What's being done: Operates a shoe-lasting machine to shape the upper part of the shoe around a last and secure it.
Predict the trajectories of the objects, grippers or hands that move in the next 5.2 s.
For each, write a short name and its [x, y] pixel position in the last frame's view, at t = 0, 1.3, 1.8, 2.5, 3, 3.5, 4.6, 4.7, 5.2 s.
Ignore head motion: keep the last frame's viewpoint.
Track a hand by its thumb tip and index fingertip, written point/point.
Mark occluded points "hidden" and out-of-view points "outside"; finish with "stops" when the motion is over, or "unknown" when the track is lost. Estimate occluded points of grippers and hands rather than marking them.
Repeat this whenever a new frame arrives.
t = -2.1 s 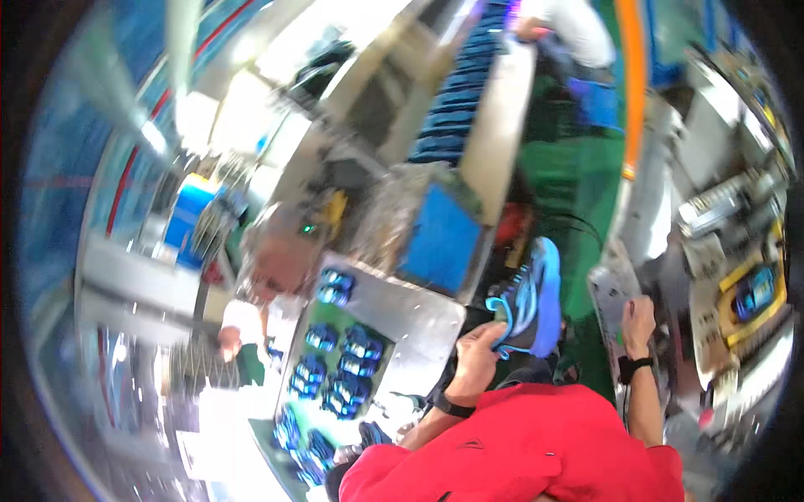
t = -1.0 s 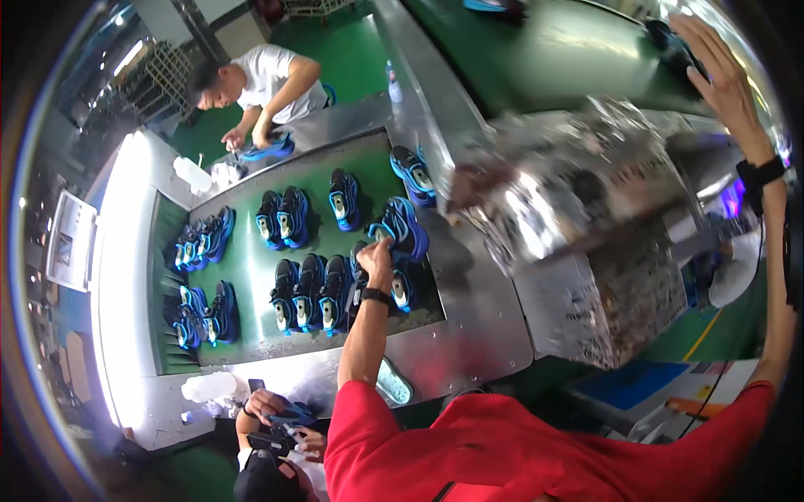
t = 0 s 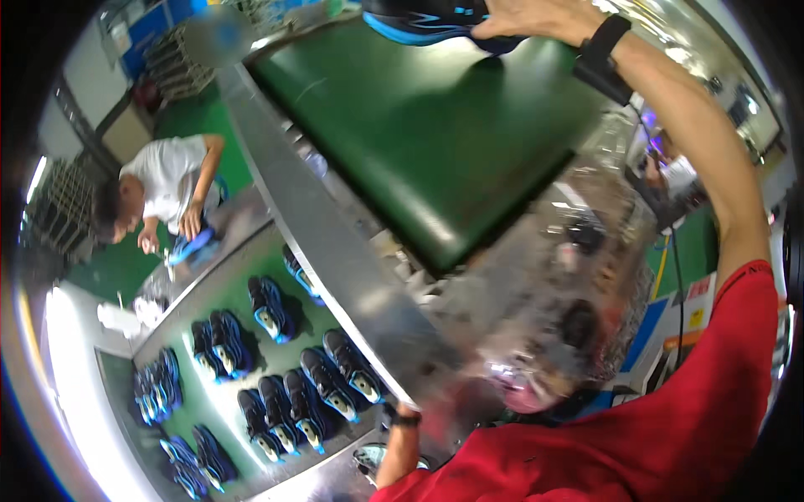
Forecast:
black and blue sneaker: hidden [696, 467] [684, 448] [700, 412] [646, 421] [559, 444] [280, 285] [280, 284] hidden
black and blue sneaker: [433, 18] [674, 501] outside [670, 448] [684, 449] [684, 449] hidden hidden hidden
black and blue sneaker: hidden hidden hidden hidden hidden [572, 74] [407, 41] [401, 43] [748, 146]
left hand: [422, 350]/[413, 339] [685, 464]/[682, 455] [676, 449]/[677, 442] [682, 408]/[679, 402] [607, 441]/[615, 427] [526, 453]/[523, 451] [300, 298]/[291, 303] [302, 296]/[290, 301] [554, 369]/[549, 341]
right hand: [484, 19]/outside outside unknown

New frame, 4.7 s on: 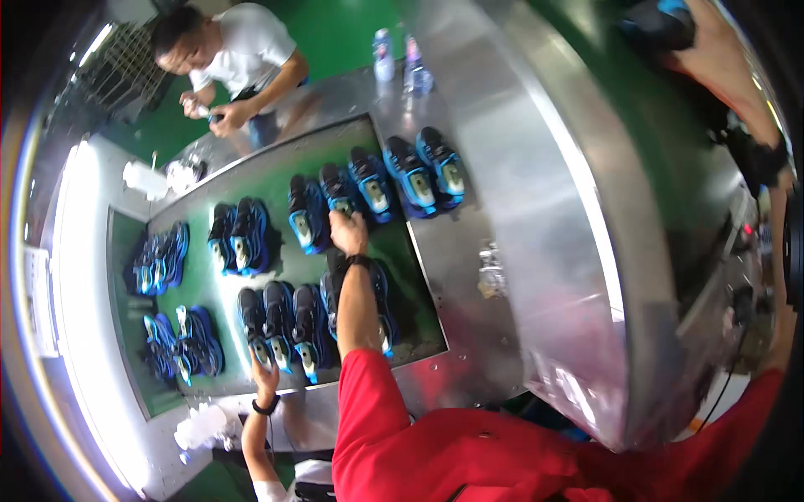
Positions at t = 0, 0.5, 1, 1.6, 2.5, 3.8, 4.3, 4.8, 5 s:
black and blue sneaker: [339, 193] hidden hidden hidden hidden [330, 211] stops
black and blue sneaker: [660, 25] hidden [700, 472] outside outside outside hidden hidden hidden
black and blue sneaker: hidden hidden hidden hidden outside [508, 433] [402, 308] [397, 293] [397, 296]
black and blue sneaker: hidden hidden hidden hidden hidden [735, 87] [721, 86] [706, 85] [700, 85]
left hand: [358, 213]/[342, 213] [597, 404]/[599, 372] [691, 465]/[701, 443] outside outside [493, 446]/[486, 441] [409, 326]/[396, 328] [415, 322]/[399, 323] [413, 321]/[398, 319]

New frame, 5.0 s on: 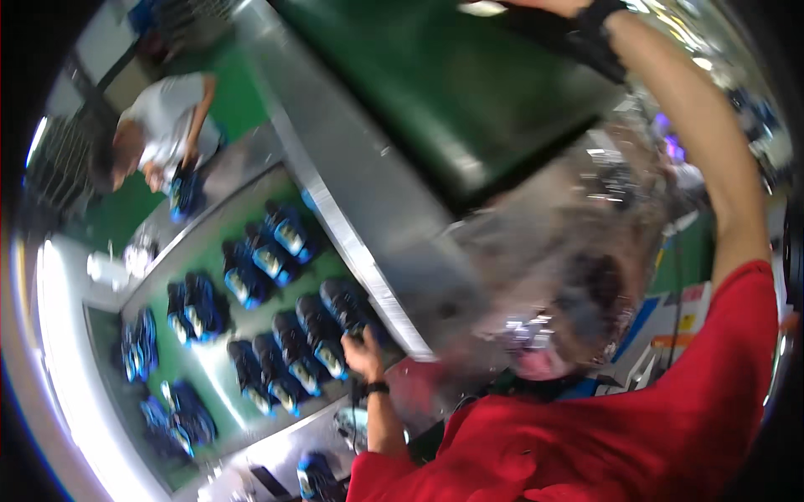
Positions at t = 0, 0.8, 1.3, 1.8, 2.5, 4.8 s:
black and blue sneaker: [347, 311] hidden hidden hidden hidden [326, 307]
black and blue sneaker: [496, 6] [718, 371] [667, 465] outside [648, 465] hidden
black and blue sneaker: hidden hidden outside [662, 468] [671, 458] [356, 306]
left hand: [368, 329]/[355, 332] [704, 369]/[705, 350] [664, 470]/[671, 453] [649, 468]/[649, 459] [659, 443]/[654, 440] [367, 312]/[344, 306]
right hand: outside [752, 364]/[753, 339] [660, 476]/[662, 477] outside [661, 469]/[658, 475] unknown

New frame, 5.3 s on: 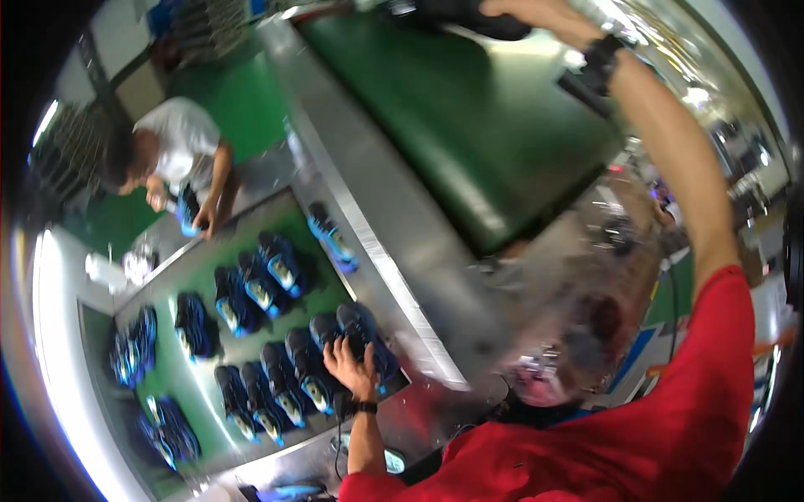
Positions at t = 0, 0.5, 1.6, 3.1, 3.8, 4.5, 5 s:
black and blue sneaker: [364, 339] hidden hidden [360, 357] stops
black and blue sneaker: [459, 15] [733, 258] outside [659, 484] [659, 484] hidden hidden
black and blue sneaker: hidden hidden [653, 489] [609, 453] [484, 440] [301, 272] [309, 268]
black and blue sneaker: hidden hidden hidden hidden hidden [588, 50] [561, 37]
left hand: [369, 348]/[346, 340] [631, 370]/[654, 349] [647, 487]/[647, 479] [598, 464]/[593, 455] [468, 455]/[461, 452] [302, 281]/[296, 285] [352, 310]/[329, 305]
right hand: [497, 4]/outside [766, 161]/[757, 142] outside [611, 464]/[613, 462] [655, 399]/[658, 395] [627, 69]/[602, 34] [574, 51]/[565, 33]

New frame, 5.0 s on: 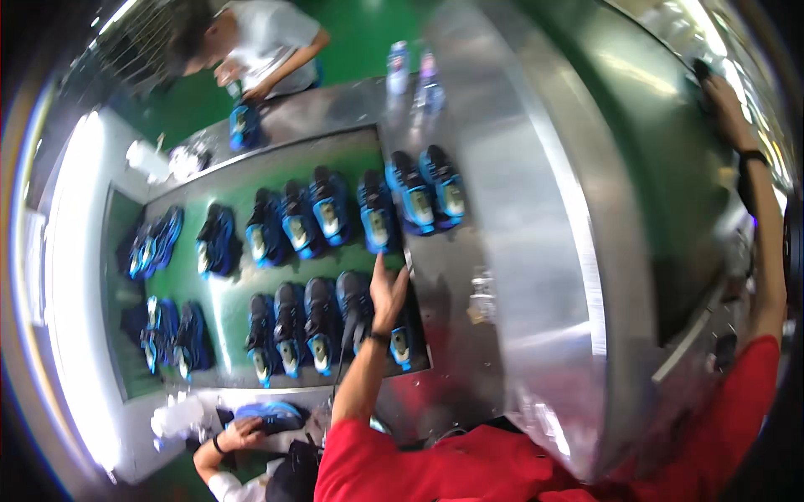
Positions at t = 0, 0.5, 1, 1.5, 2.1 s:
black and blue sneaker: [706, 85] hidden [676, 501] outside outside
left hand: [406, 270]/[383, 256] [573, 423]/[574, 413] outside/[679, 480] outside outside

